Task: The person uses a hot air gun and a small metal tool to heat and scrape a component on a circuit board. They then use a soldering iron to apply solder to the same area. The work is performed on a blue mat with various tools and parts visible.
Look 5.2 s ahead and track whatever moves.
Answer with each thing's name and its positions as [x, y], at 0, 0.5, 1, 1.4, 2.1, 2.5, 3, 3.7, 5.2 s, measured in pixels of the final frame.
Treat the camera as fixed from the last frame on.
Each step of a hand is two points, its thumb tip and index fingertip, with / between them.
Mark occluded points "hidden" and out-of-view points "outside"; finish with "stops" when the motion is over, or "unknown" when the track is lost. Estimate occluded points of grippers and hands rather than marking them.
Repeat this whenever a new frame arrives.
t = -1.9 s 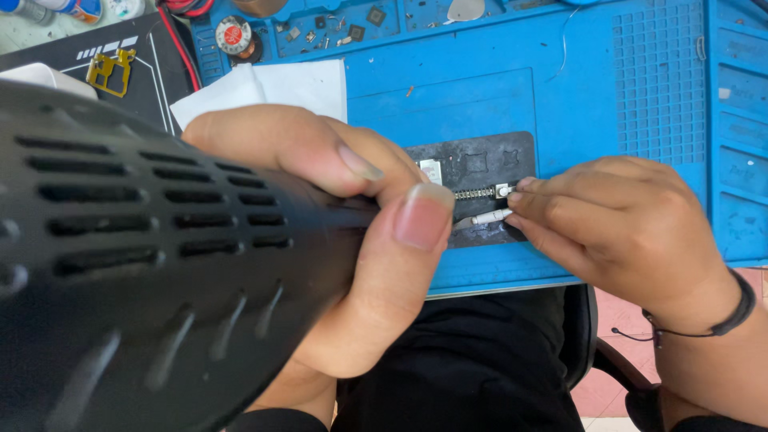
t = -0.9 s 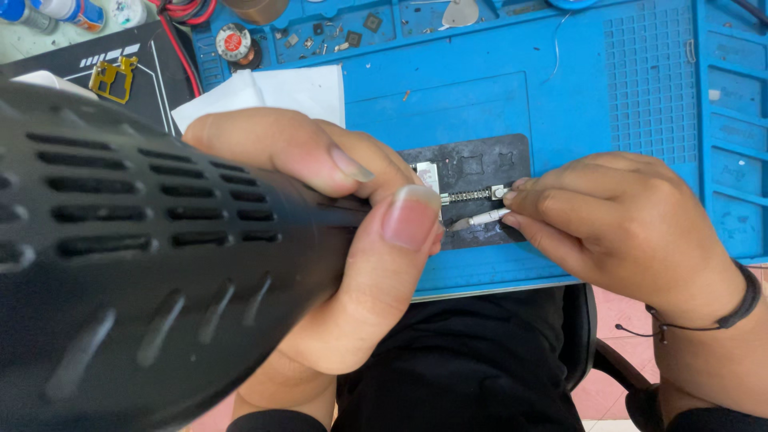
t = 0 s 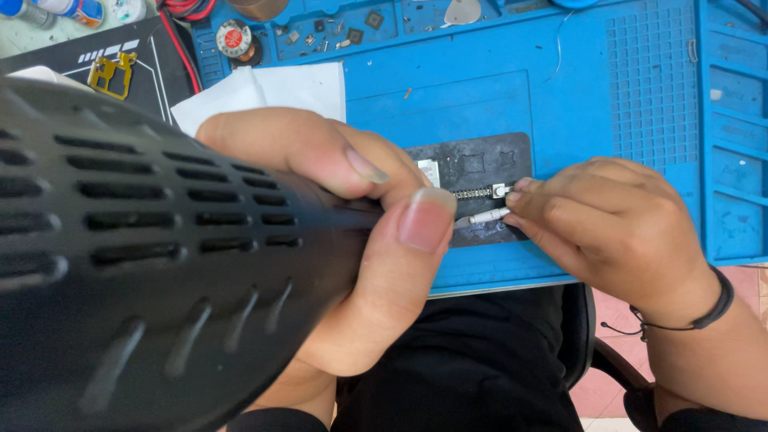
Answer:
black hot air gun: [166, 252] [155, 255] [122, 253] [125, 253] [114, 243] [127, 251] [142, 248] [152, 245] [161, 240]
small silver scalpel: [498, 214] [498, 215] [500, 218] [507, 223] [497, 231] [496, 231] [498, 229] [500, 228] [492, 244]
left hand: [427, 235]/[349, 177] [439, 192]/[355, 135] [424, 209]/[334, 180] [448, 204]/[357, 168] [450, 198]/[360, 173] [439, 203]/[355, 171] [433, 196]/[358, 151] [449, 190]/[376, 128] [401, 246]/[335, 214]
right hand: [506, 214]/[528, 212] [511, 220]/[522, 208] [515, 222]/[530, 210] [519, 234]/[528, 217] [513, 240]/[519, 224] [510, 239]/[516, 224] [510, 235]/[518, 222] [511, 235]/[519, 222] [507, 253]/[510, 242]

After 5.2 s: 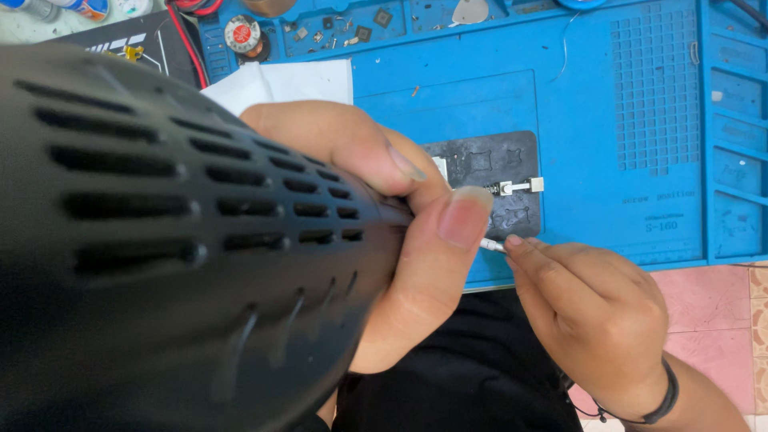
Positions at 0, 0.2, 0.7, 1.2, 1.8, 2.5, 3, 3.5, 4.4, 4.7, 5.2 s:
black hot air gun: [174, 240] [164, 246] [161, 248] [169, 252] [182, 245] [194, 259] [196, 271] [211, 249] [130, 304] [137, 300] [176, 295]
small silver scalpel: [496, 246] [496, 247] [499, 244] [504, 238] [505, 238] [514, 238] [515, 239] [511, 232] [510, 229] [507, 228] [496, 231]
left hand: [411, 248]/[347, 216] [438, 210]/[361, 167] [514, 119]/[581, 111] [454, 199]/[407, 132] [425, 205]/[434, 167] [443, 218]/[391, 208] [476, 204]/[394, 154] [456, 220]/[380, 154] [455, 234]/[378, 189] [445, 231]/[362, 202] [419, 266]/[338, 240]
right hand: [511, 256]/[514, 244] [508, 257]/[511, 243] [515, 255]/[524, 244] [522, 246]/[528, 233] [521, 244]/[524, 236] [531, 246]/[531, 234] [530, 251]/[538, 236] [525, 235]/[527, 218] [526, 238]/[525, 220] [522, 232]/[524, 216] [512, 235]/[516, 217]

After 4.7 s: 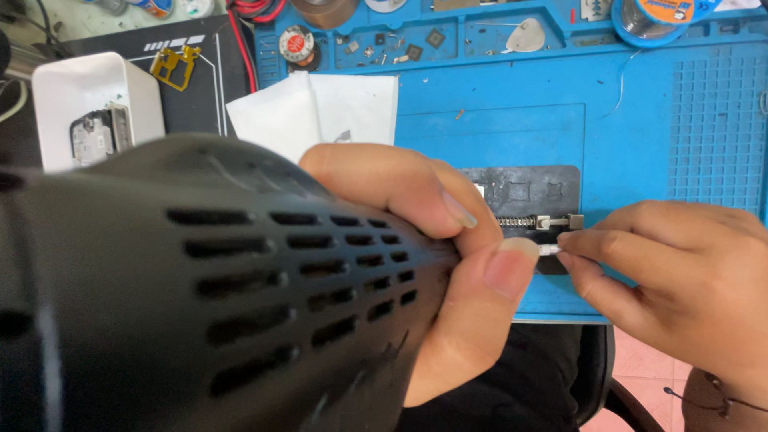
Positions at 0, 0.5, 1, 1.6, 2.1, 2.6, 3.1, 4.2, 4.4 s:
black hot air gun: [216, 294] [253, 293] [283, 299] [297, 303] [301, 295] [298, 298] [301, 298] [286, 294] [291, 298]
left hand: [518, 252]/[442, 215] [485, 284]/[406, 250] [490, 286]/[411, 261] [497, 277]/[414, 245] [517, 273]/[429, 241] [501, 268]/[425, 235] [477, 248]/[404, 216] [501, 269]/[426, 236] [506, 267]/[437, 234]

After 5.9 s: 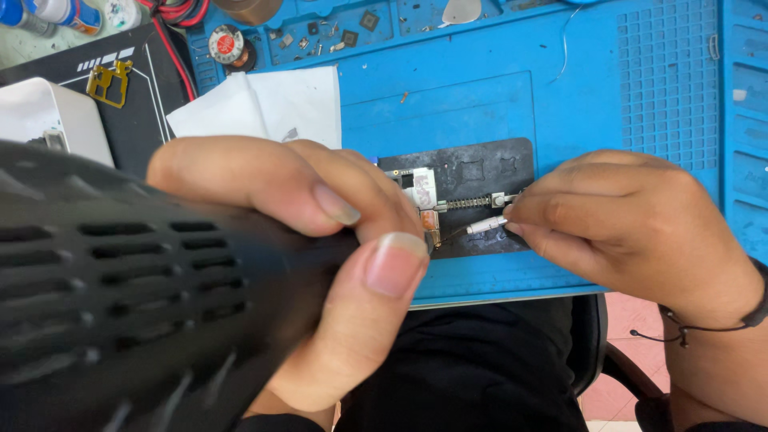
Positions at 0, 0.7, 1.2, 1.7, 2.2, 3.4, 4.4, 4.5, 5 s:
black hot air gun: [144, 294] [151, 290] [156, 284] [142, 285] [142, 276] [155, 288] [170, 293] [160, 292] [167, 289]
left hand: [411, 240]/[317, 220] [419, 240]/[327, 218] [414, 240]/[328, 211] [408, 234]/[315, 210] [412, 224]/[312, 195] [425, 242]/[330, 207] [425, 252]/[337, 225] [420, 245]/[328, 217] [429, 244]/[341, 215]

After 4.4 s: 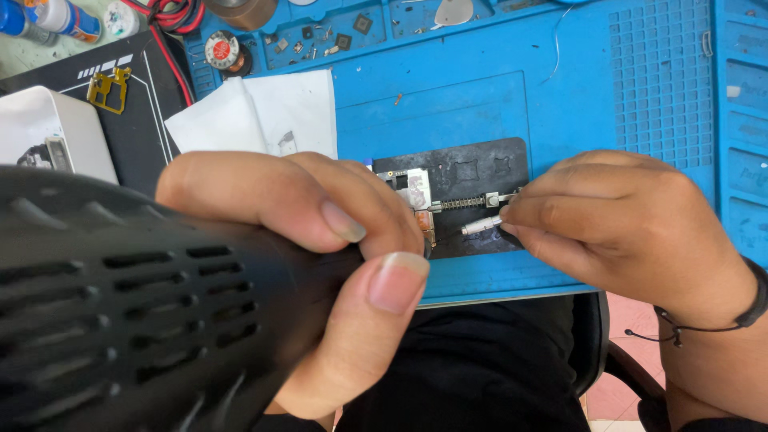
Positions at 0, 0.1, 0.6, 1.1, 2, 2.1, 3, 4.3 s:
black hot air gun: [150, 306] [140, 306] [146, 302] [161, 306] [167, 319] [170, 319] [152, 317] [172, 316]
small silver scalpel: [490, 223] [489, 223] [489, 223] [489, 224] [490, 225] [490, 226] [497, 242] [493, 255]
left hand: [412, 259]/[320, 234] [407, 252]/[312, 226] [415, 250]/[324, 223] [418, 256]/[322, 234] [416, 260]/[314, 239] [420, 258]/[318, 235] [415, 255]/[311, 230] [443, 251]/[336, 220]
right hand: [513, 229]/[514, 219] [513, 230]/[513, 219] [512, 229]/[516, 222] [512, 229]/[513, 222] [513, 231]/[517, 223] [513, 231]/[517, 223] [514, 252]/[521, 235] [501, 262]/[517, 257]

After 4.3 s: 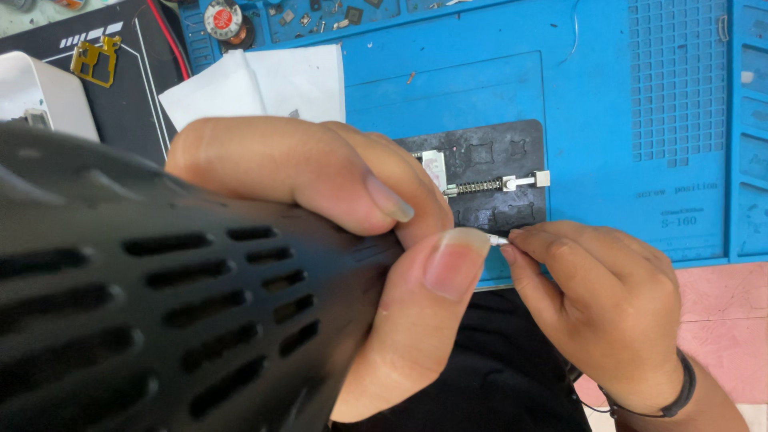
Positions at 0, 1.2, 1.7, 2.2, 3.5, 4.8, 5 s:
black hot air gun: [174, 294] [163, 281] [137, 303] [142, 302] [142, 312] [151, 320] [145, 333]
small silver scalpel: [498, 240] [492, 246] [510, 237] [508, 237] [507, 237] [506, 229] [506, 222]
left hand: [468, 228]/[356, 192] [462, 207]/[354, 169] [421, 224]/[310, 178] [408, 233]/[295, 200] [423, 234]/[305, 206] [335, 238]/[262, 211] [262, 251]/[218, 217]
right hand: [506, 248]/[523, 243] [499, 250]/[518, 245] [527, 241]/[548, 242] [524, 239]/[546, 243] [517, 238]/[540, 238] [523, 233]/[544, 234] [523, 227]/[542, 228]

